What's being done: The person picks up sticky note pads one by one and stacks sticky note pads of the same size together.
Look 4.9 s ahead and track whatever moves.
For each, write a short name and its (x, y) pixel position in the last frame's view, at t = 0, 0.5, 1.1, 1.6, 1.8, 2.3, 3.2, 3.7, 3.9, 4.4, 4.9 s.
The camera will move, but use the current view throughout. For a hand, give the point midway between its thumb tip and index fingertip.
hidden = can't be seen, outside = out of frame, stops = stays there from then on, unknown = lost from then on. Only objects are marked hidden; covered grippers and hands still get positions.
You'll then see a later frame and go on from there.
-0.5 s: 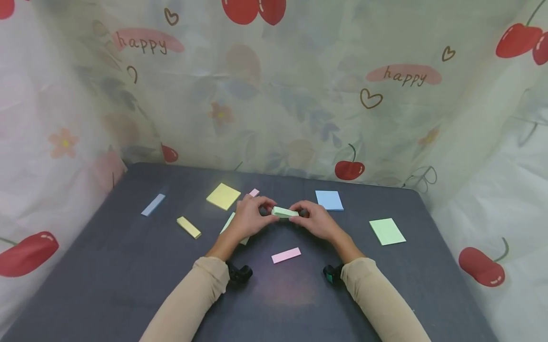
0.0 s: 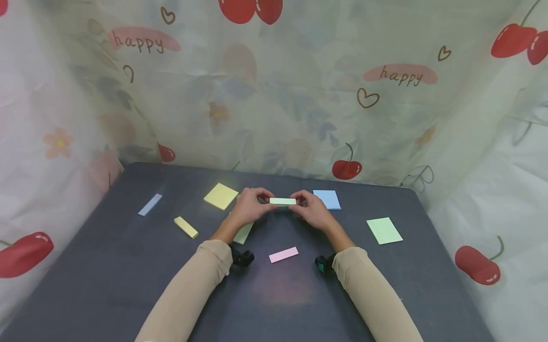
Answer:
right hand: (289, 202) (291, 201) (291, 205) (291, 206) (291, 205) (292, 205) (291, 232) (289, 243) (289, 246) stops

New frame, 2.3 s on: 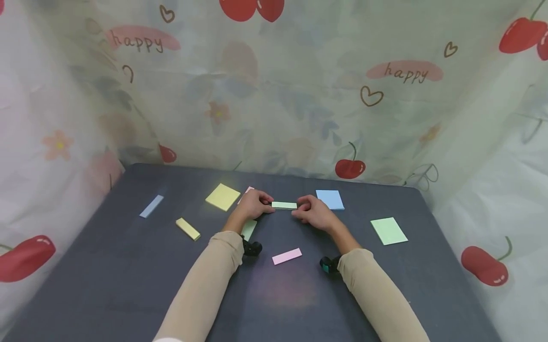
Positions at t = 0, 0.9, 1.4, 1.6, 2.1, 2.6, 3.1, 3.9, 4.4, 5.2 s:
narrow pink sticky note pad: (287, 256) (287, 256) (287, 256) (287, 256) (286, 255) (288, 256) (290, 249) (296, 232) (297, 211) (288, 198)
right hand: (294, 206) (294, 232) (293, 245) (293, 247) (292, 250) (294, 251) (298, 245) (301, 229) (302, 211) (292, 198)

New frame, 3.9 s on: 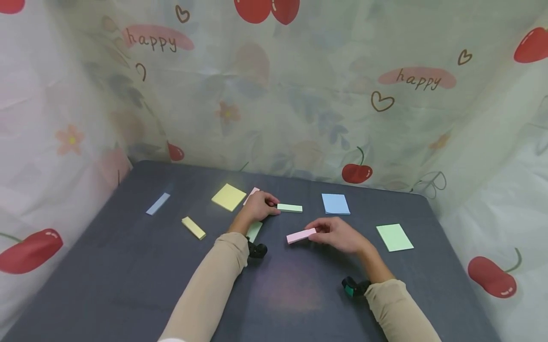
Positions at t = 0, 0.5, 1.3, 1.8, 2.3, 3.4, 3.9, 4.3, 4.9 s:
narrow pink sticky note pad: (301, 236) (303, 214) (294, 201) (291, 203) stops
right hand: (306, 232) (308, 214) (298, 201) (296, 202) (294, 203) (296, 203) (296, 205) stops

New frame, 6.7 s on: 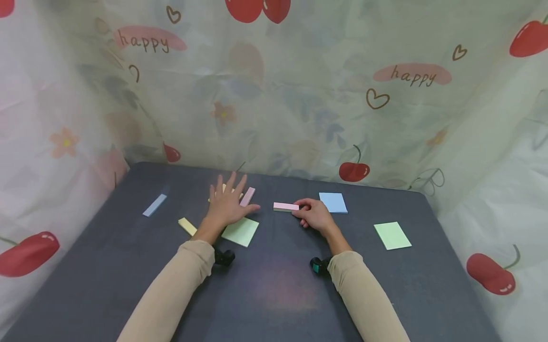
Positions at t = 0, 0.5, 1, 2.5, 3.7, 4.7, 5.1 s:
narrow pink sticky note pad: (247, 197) (247, 197) (253, 199) (268, 191) (285, 199) (285, 196) (287, 195)
left hand: (253, 190) (251, 197) (250, 202) (264, 193) (281, 199) (279, 197) (279, 192)
right hand: (293, 208) (293, 208) (293, 208) (293, 208) (293, 198) stops

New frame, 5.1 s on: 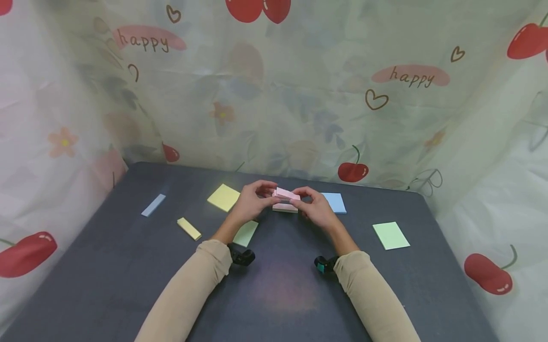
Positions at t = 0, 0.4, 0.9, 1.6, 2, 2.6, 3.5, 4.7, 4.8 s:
left hand: (279, 192) (278, 193) (278, 199) (278, 202) (277, 203) (277, 204) (281, 200) unknown
right hand: (290, 197) (291, 198) (291, 202) (291, 206) stops

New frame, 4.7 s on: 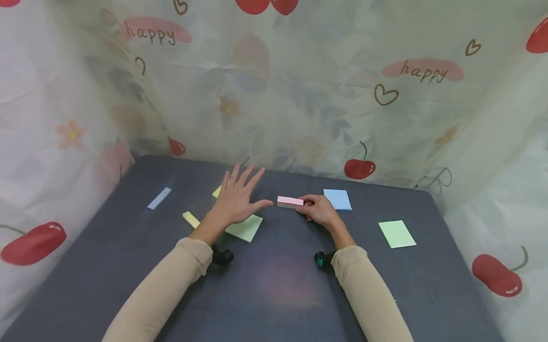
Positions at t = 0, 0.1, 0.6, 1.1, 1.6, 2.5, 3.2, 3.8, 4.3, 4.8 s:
narrow yellow sticky note pad: (192, 220) (192, 220) (192, 220) (192, 220) (192, 220) (192, 220) (192, 221) (193, 219) (194, 216) (203, 207)

